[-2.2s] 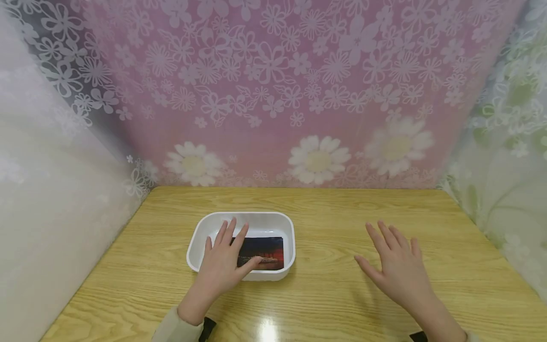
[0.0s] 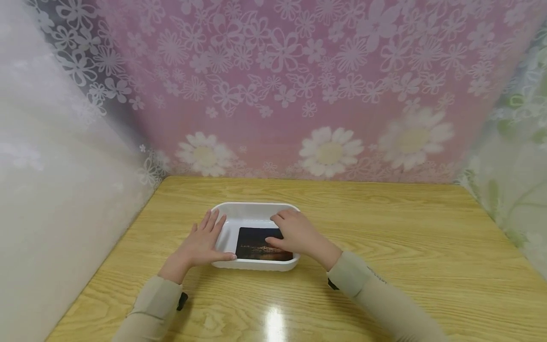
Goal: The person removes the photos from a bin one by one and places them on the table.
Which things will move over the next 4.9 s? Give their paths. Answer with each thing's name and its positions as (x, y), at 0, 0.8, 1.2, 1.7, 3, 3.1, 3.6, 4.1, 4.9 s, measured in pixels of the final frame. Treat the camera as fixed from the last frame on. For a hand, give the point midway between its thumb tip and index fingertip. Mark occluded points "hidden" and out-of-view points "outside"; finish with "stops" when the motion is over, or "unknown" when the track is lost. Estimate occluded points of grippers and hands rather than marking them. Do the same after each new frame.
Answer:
dark photo of a ship with red glow: (264, 243) (264, 244) (265, 243) (262, 242) (266, 223) (270, 216) (311, 195) (324, 204) (329, 220)
right hand: (274, 229) (273, 243) (275, 243) (272, 233) (287, 205) (293, 201) (335, 190) (348, 203) (349, 228)

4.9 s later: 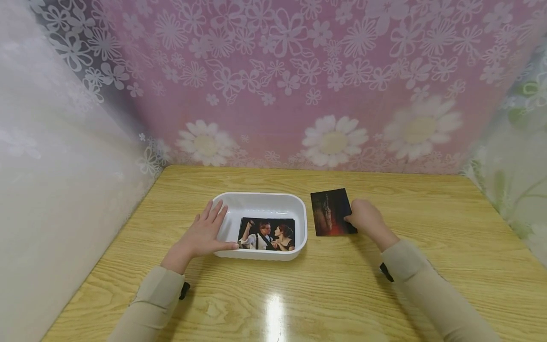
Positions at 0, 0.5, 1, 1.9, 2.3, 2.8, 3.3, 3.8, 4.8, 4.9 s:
photo of a dancing couple: (267, 234) (267, 234) (267, 234) (267, 235) (267, 234) (266, 234) (264, 233) (264, 234) (363, 203) (375, 207)
right hand: (353, 220) (351, 224) (318, 202) (274, 232) (275, 233) (274, 232) (275, 220) (275, 214) (387, 200) (398, 205)

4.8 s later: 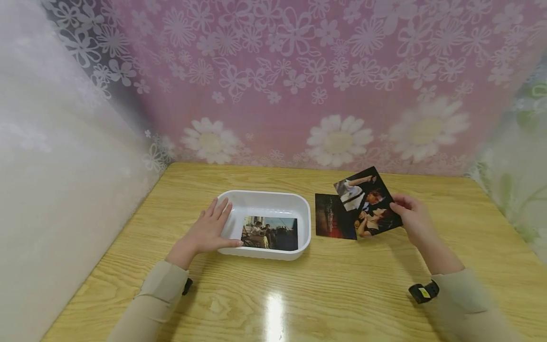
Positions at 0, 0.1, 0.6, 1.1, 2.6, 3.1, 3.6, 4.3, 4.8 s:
photo of a dancing couple: (368, 203) (379, 207) (392, 213) (385, 220) stops
right hand: (392, 200) (403, 206) (416, 218) (408, 230) (312, 214) (279, 227) (280, 233) (282, 237) (278, 222)

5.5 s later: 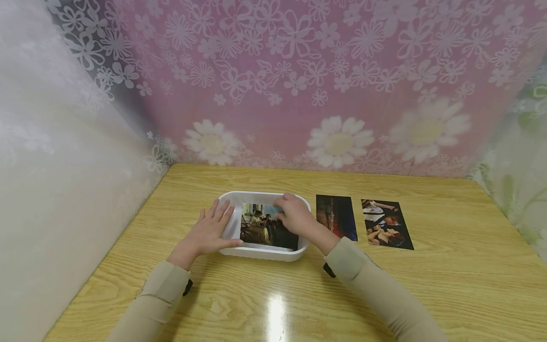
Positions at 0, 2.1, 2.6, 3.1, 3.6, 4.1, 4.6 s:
photo of people on a deck with blue sky: (269, 226) hidden hidden (441, 228) stops

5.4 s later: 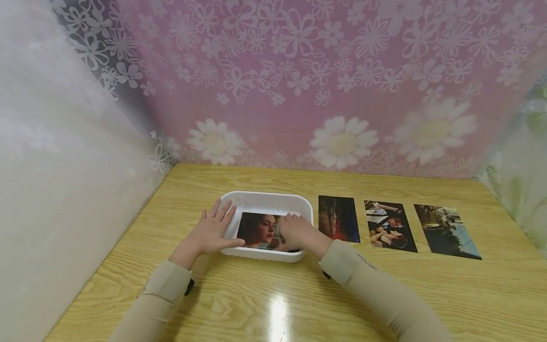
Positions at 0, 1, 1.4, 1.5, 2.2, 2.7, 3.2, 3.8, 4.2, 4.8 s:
close-up photo of a woman's face: (265, 232) (261, 230) (262, 228) (262, 226) (267, 213) (308, 197) (338, 238) (352, 250) (361, 266) (349, 280)
right hand: (286, 237) (284, 232) (281, 222) (281, 220) (290, 203) (339, 202) (372, 242) (383, 261) (385, 278) (371, 280)

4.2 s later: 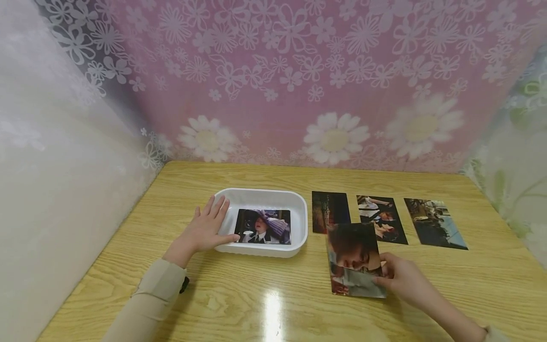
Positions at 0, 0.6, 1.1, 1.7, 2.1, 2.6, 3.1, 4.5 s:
close-up photo of a woman's face: (355, 259) (343, 274) (338, 273) stops
right hand: (377, 270) (364, 273) (357, 274) (349, 249) (318, 230) (281, 224) (274, 229) (276, 231)

